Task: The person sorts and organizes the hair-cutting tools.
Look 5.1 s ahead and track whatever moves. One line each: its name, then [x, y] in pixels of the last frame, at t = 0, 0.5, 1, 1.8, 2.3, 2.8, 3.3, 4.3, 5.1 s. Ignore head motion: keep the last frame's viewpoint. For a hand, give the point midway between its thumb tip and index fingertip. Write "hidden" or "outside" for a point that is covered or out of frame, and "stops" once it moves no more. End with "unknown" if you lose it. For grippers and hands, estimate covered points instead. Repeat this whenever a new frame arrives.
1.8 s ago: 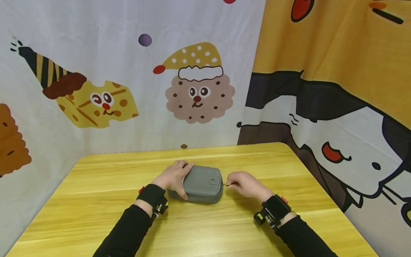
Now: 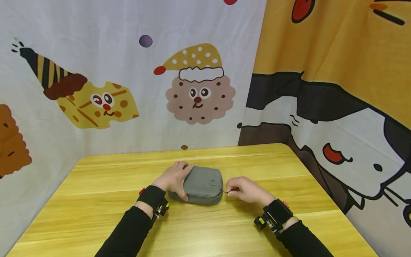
gray zippered pouch: [196, 186] [196, 186] [196, 186] [196, 186] [198, 183] [200, 180] [201, 177] [201, 175] [202, 171]
right hand: [230, 196] [230, 197] [229, 200] [225, 202] [228, 196] [231, 187] [232, 179] [229, 172] [229, 167]

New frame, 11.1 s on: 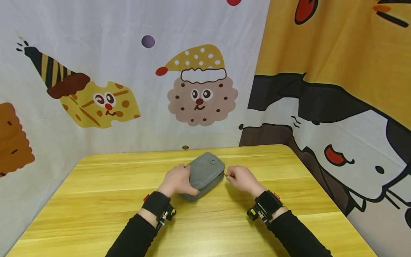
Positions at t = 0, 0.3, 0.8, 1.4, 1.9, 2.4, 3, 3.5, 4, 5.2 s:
right hand: [228, 179] [228, 179] [224, 183] [222, 185] [221, 186] [217, 189] [213, 192] [210, 194] [209, 195] [210, 189]

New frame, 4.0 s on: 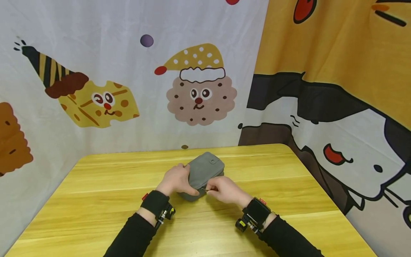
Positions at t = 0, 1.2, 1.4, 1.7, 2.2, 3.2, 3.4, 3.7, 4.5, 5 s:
gray zippered pouch: [202, 176] [202, 176] [202, 176] [203, 177] [207, 179] [209, 181] [209, 181] [209, 180] [212, 177] [212, 176]
left hand: [195, 180] [195, 179] [195, 179] [199, 181] [204, 183] [206, 183] [205, 182] [203, 181] [194, 180] [193, 188]
right hand: [208, 194] [210, 188] [211, 182] [208, 178] [212, 179] [209, 180] [208, 179] [208, 178] [210, 175] [210, 174]

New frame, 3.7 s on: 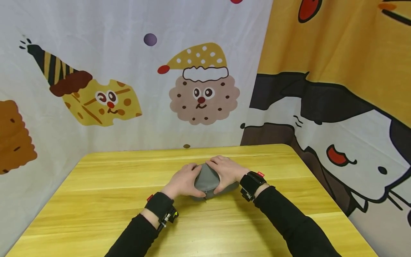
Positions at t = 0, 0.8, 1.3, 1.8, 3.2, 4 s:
left hand: [204, 180] [196, 179] [195, 187] [194, 190] [195, 190] [193, 186]

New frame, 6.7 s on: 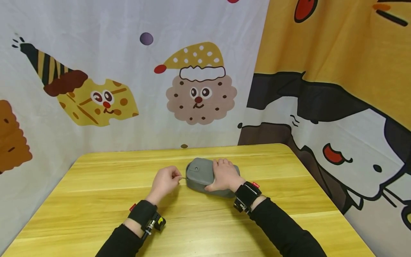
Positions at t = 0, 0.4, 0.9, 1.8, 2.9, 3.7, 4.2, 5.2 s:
left hand: [181, 178] [181, 178] [181, 179] [183, 180] [184, 180] [183, 173] [185, 170] [190, 166]

